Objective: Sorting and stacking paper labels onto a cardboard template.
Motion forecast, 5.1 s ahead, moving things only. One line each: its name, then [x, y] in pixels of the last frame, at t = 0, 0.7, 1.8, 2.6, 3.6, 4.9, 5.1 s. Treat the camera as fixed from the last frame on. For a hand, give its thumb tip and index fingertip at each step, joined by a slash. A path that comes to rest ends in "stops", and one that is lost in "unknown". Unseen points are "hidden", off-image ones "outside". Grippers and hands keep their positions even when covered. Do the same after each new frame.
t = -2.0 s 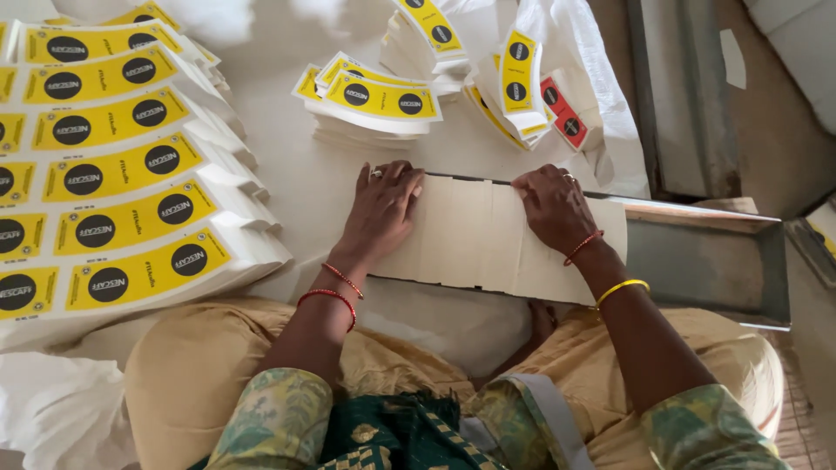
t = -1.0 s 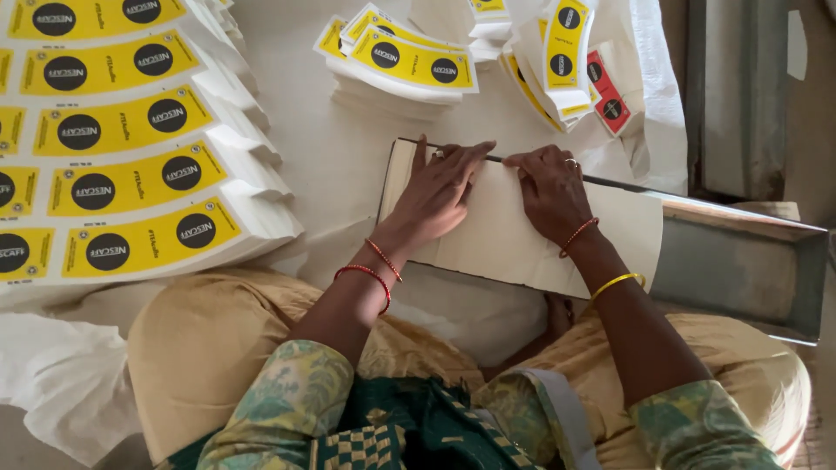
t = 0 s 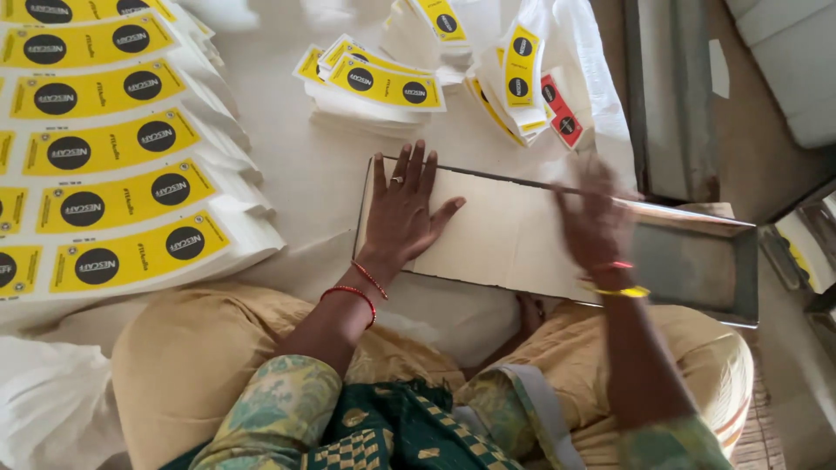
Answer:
stack of yellow Nescafe labels: [379, 87] [379, 87] [379, 87] [379, 87] [351, 87] [477, 217] [480, 218]
left hand: [461, 202]/[430, 152] [455, 211]/[411, 152] [500, 243]/[470, 172] [348, 131]/[343, 131] [357, 95]/[347, 99] [452, 241]/[440, 168] [440, 241]/[453, 177]
right hand: [553, 202]/[563, 171] [588, 217]/[610, 217] [590, 218]/[604, 216] [409, 145]/[418, 67] [363, 127]/[355, 52] [506, 254]/[524, 183] [509, 253]/[524, 183]

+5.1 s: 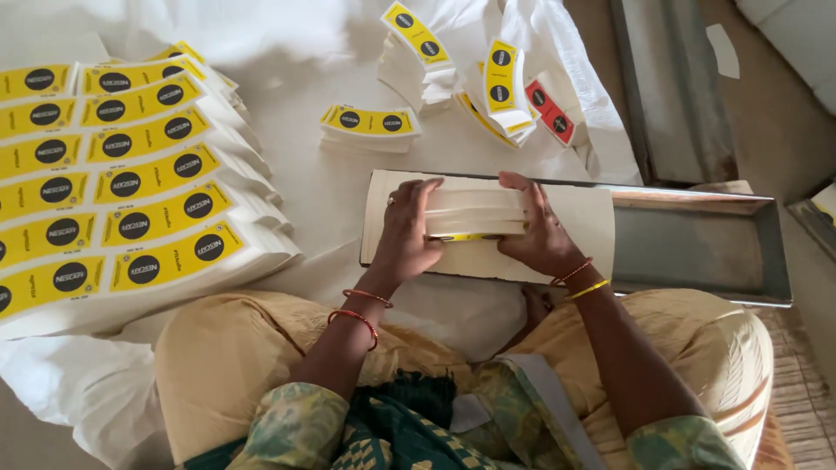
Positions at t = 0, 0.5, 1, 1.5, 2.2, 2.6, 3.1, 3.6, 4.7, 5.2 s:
stack of yellow Nescafe labels: [470, 213] [469, 207] [472, 205] [467, 208] [459, 219] [450, 208] [454, 212] [454, 206] [464, 202] [455, 204]
left hand: [436, 237]/[438, 177] [426, 232]/[435, 183] [427, 230]/[438, 178] [426, 228]/[435, 177] [424, 238]/[432, 186] [440, 235]/[434, 185] [448, 237]/[433, 186] [447, 232]/[432, 179] [438, 235]/[435, 185] [449, 230]/[419, 183]
right hand: [502, 243]/[504, 176] [523, 221]/[535, 167] [550, 207]/[534, 176] [483, 244]/[491, 174] [478, 243]/[473, 179] [462, 240]/[481, 152] [474, 227]/[532, 152] [454, 245]/[475, 154] [486, 232]/[481, 165] [447, 240]/[461, 149]

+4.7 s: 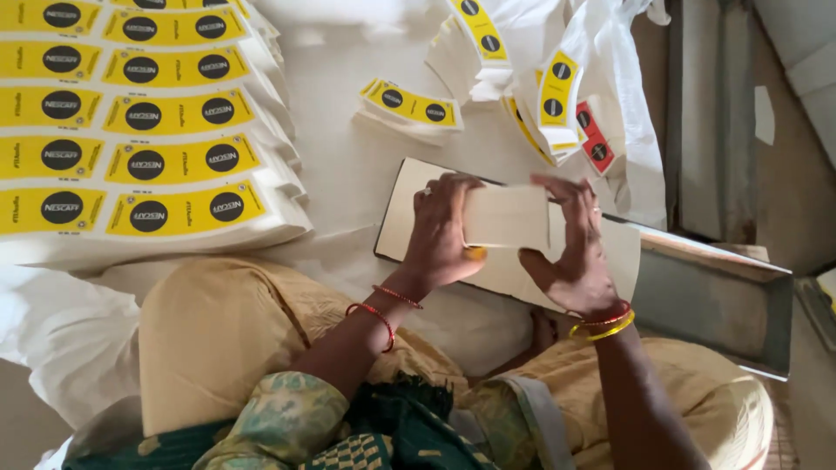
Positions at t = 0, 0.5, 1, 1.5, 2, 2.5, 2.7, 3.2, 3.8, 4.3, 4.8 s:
stack of yellow Nescafe labels: [504, 218] [491, 218] [508, 228] [479, 223] [679, 272] [635, 274] [648, 282] hidden hidden hidden hidden
stack of yellow Nescafe labels: [410, 111] [410, 111] [410, 111] [410, 111] [410, 111] [410, 111] [410, 111] [410, 111] [399, 115] [395, 128] [438, 108]
left hand: [467, 246]/[476, 195] [478, 242]/[459, 190] [470, 238]/[492, 195] [414, 230]/[429, 153] [396, 169]/[393, 148] [410, 167]/[405, 143] [417, 135]/[407, 105] [382, 115]/[372, 97] [346, 131]/[377, 138] [336, 128]/[385, 131] [451, 167]/[426, 102]
right hand: [522, 254]/[534, 186] [485, 256]/[524, 167] [515, 268]/[526, 191] [495, 257]/[515, 202] [668, 272]/[729, 285] [623, 280]/[658, 280] [632, 274]/[703, 264] [578, 190]/[615, 156] [389, 119]/[417, 111] [387, 129]/[405, 115] [441, 148]/[442, 76]

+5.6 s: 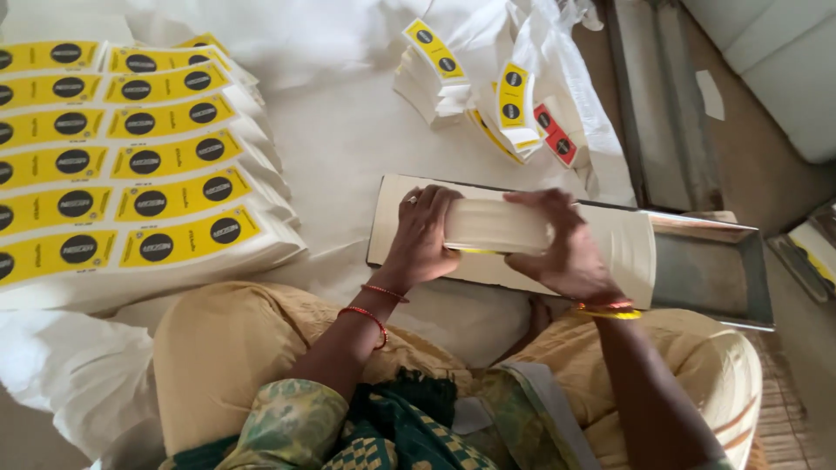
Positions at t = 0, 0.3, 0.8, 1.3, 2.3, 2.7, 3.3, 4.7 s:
stack of yellow Nescafe labels: [494, 225] [483, 219] [476, 216] [480, 231] [489, 224] [486, 222] [472, 228] [466, 221]
left hand: [450, 247]/[461, 201] [463, 251]/[462, 196] [469, 252]/[458, 191] [455, 252]/[466, 192] [475, 268]/[483, 174] [472, 274]/[473, 178] [480, 249]/[463, 197] [434, 237]/[444, 196]
right hand: [513, 258]/[510, 195] [487, 246]/[547, 152] [457, 269]/[504, 170] [484, 268]/[480, 193] [480, 254]/[491, 187] [485, 255]/[489, 189] [469, 260]/[467, 172] [480, 257]/[476, 186]

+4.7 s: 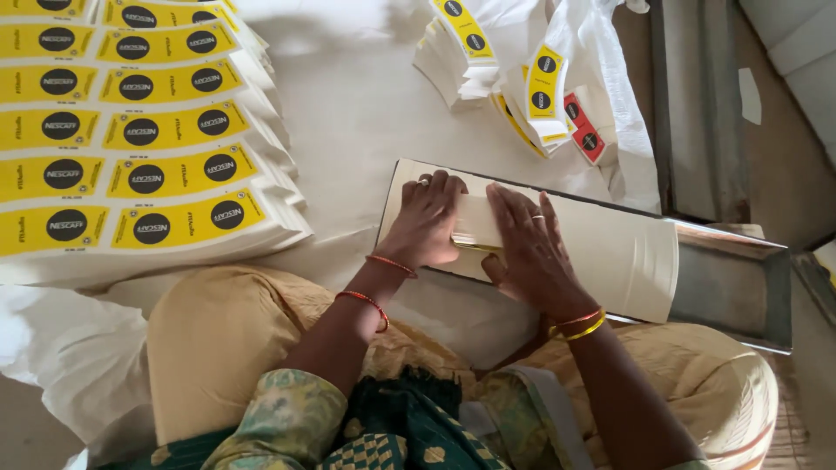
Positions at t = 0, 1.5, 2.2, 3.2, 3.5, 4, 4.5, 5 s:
stack of yellow Nescafe labels: [477, 222] [738, 266] [689, 280] hidden hidden hidden hidden hidden
stack of yellow Nescafe labels: [545, 86] [545, 86] [545, 86] [545, 86] [545, 86] [560, 97] [498, 158] [516, 227]
left hand: [442, 236]/[457, 194] [416, 184]/[412, 148] [405, 179]/[402, 159] [414, 174]/[407, 148] [413, 173]/[405, 145] [418, 171]/[412, 145] [518, 189]/[499, 192] [483, 250]/[492, 208]
right hand: [490, 262]/[493, 188] [721, 273]/[780, 274] [675, 293]/[702, 278] [585, 196]/[628, 155] [529, 147]/[594, 88] [539, 144]/[591, 80] [496, 214]/[546, 141] [521, 268]/[559, 192]

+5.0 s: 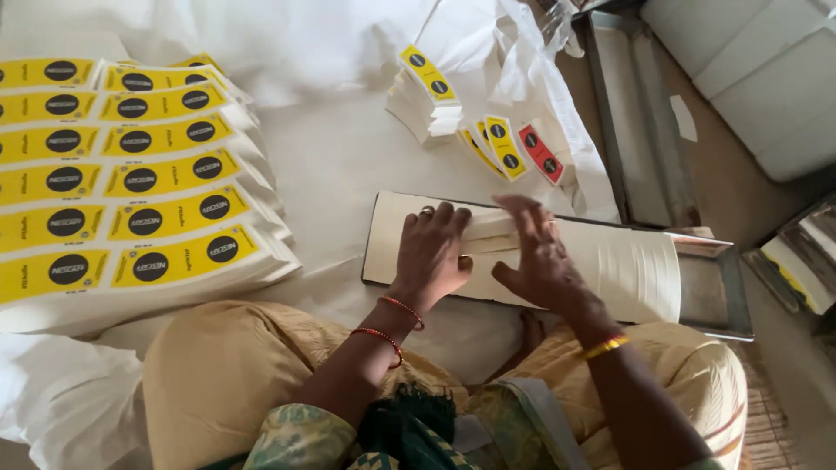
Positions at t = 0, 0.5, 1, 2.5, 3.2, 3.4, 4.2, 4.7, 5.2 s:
stack of yellow Nescafe labels: [486, 231] [481, 235] [481, 229] [484, 238] [471, 230] [478, 231] [460, 242] [475, 241] [716, 243]
left hand: [461, 258]/[463, 219] [441, 255]/[452, 214] [457, 258]/[457, 216] [450, 260]/[459, 223] [478, 255]/[453, 218] [466, 257]/[453, 219] [418, 262]/[425, 218] [441, 260]/[450, 222] [423, 206]/[423, 154]
right hand: [499, 271]/[522, 197] [496, 263]/[487, 215] [485, 261]/[530, 172] [500, 263]/[486, 217] [487, 250]/[540, 171] [479, 253]/[520, 170] [497, 266]/[485, 225] [488, 271]/[481, 221] [695, 263]/[743, 253]

